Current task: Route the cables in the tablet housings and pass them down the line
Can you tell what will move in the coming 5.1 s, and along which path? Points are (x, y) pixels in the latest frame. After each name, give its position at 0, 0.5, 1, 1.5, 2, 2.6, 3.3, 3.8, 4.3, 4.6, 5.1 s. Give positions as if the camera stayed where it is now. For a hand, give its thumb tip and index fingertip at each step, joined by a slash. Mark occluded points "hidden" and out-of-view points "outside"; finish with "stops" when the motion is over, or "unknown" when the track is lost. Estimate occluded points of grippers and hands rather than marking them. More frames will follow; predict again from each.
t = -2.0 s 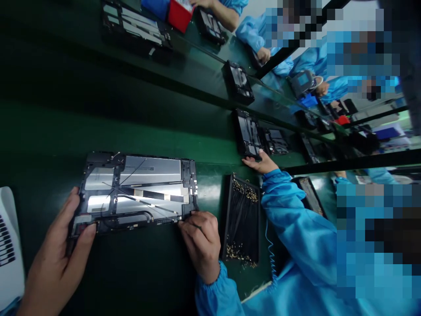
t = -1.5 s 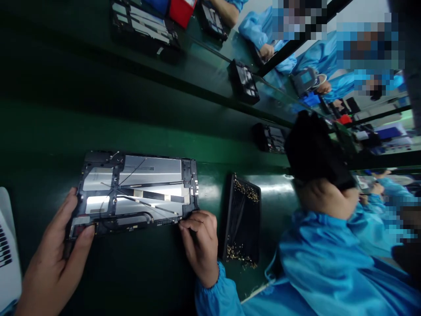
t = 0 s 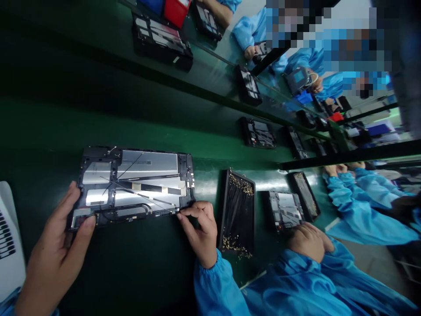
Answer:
left hand: (94, 223)/(75, 189) (94, 223)/(75, 189) (97, 220)/(77, 188) (97, 223)/(80, 188) (99, 219)/(81, 187) (100, 219)/(83, 187) (97, 221)/(82, 189) stops
right hand: (182, 213)/(182, 214) (181, 212)/(189, 218) (184, 213)/(189, 220) (185, 217)/(189, 221) (183, 216)/(187, 221) (183, 215)/(186, 219) (178, 215)/(182, 209) (168, 221)/(174, 212) (134, 230)/(133, 227) (136, 227)/(135, 231) (134, 231)/(132, 233)

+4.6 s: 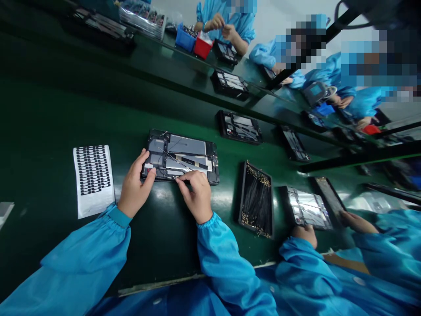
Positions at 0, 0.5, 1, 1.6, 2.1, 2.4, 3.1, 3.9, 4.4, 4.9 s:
black tablet housing with cables: (240, 127) (240, 127) (240, 127) (240, 127) (240, 127) (240, 127) (240, 127) (190, 114) (195, 214) (178, 207)
left hand: (155, 170)/(150, 152) (155, 170)/(149, 152) (154, 170)/(148, 152) (158, 176)/(159, 163) (168, 178)/(165, 173) (168, 177)/(165, 170) (168, 217)/(176, 181) (178, 104)/(173, 101) (130, 277)/(132, 244) (92, 219)/(96, 195)
right hand: (179, 179)/(179, 182) (178, 181)/(177, 182) (182, 180)/(179, 180) (179, 185)/(179, 182) (177, 187)/(178, 184) (176, 187)/(178, 185) (220, 195)/(217, 178) (215, 116)/(217, 117) (249, 242)/(246, 222) (162, 233)/(159, 223)

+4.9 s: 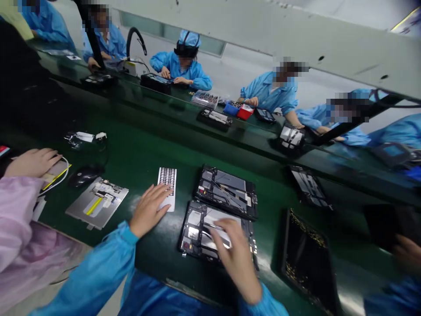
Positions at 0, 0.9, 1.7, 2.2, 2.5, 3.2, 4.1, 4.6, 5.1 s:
left hand: (169, 208)/(173, 194) (171, 200)/(173, 185) (207, 253)/(208, 255) (209, 249)/(211, 253) (206, 255)/(209, 255) (211, 255)/(210, 257) (211, 255)/(211, 256) (208, 256)/(212, 255) (203, 250)/(211, 251)
right hand: (214, 232)/(212, 224) (232, 231)/(231, 235) (218, 262)/(214, 259) (216, 260)/(213, 258) (215, 259)/(211, 257) (221, 264)/(219, 258) (219, 263)/(216, 257) (219, 273)/(217, 256) (216, 272)/(212, 255)

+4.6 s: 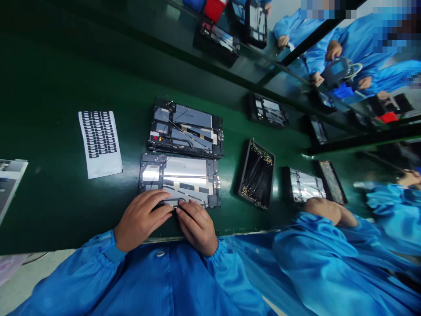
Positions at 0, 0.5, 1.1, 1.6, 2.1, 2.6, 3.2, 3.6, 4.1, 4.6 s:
left hand: (167, 212)/(171, 209) (160, 209)/(168, 208) (99, 170)/(96, 150) (100, 169)/(77, 135) (133, 183)/(132, 171) (200, 207)/(200, 207) stops
right hand: (181, 220)/(176, 210) (178, 220)/(171, 210) (132, 187)/(128, 185) (92, 157)/(94, 158) (224, 210)/(219, 209) (209, 210)/(204, 209) (207, 209)/(201, 208) (214, 210)/(210, 207) stops

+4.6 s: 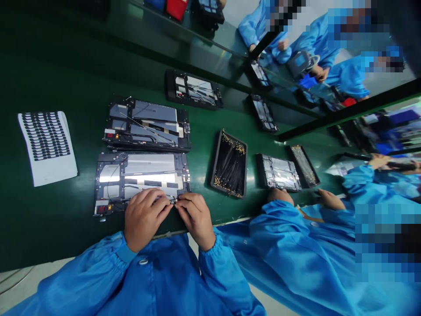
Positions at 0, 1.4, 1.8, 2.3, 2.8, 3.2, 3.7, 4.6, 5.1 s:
black tablet housing with cables: (143, 182) (145, 179) (142, 186) (141, 124) (145, 127) stops
black tablet housing with cables: (194, 90) (194, 90) (194, 90) (194, 90) (152, 74) (133, 35) (131, 206) (139, 187) (139, 187)
left hand: (169, 203)/(168, 205) (135, 205)/(136, 194) (107, 212)/(101, 188) (102, 125)/(96, 110) (124, 72)/(120, 72) (74, 53)/(72, 41) (79, 243)/(82, 219) (58, 177)/(9, 140) (102, 216)/(104, 211)
right hand: (179, 207)/(175, 205) (175, 208)/(176, 197) (187, 205)/(187, 188) (183, 141)/(184, 131) (177, 85)/(180, 85) (188, 74)/(188, 71) unknown

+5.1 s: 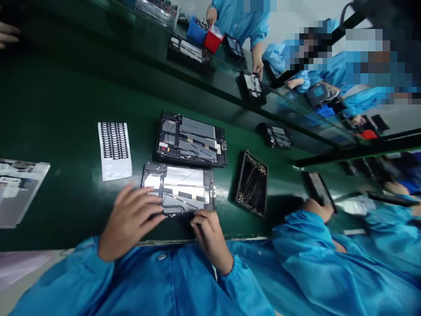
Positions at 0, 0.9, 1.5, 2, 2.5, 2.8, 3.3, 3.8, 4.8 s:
left hand: (157, 212)/(159, 208) (166, 218)/(170, 219) (169, 217)/(172, 219) (168, 218)/(172, 220) (149, 212)/(156, 206) (113, 173)/(109, 149) (115, 171)/(108, 146) (185, 216)/(187, 212) (200, 215)/(199, 217)
right hand: (195, 223)/(190, 222) (174, 219)/(170, 219) (180, 220)/(176, 218) (179, 220)/(176, 218) (173, 228)/(169, 219) (123, 179)/(121, 177) (124, 160)/(123, 163) (215, 221)/(210, 220) (204, 218)/(199, 214)

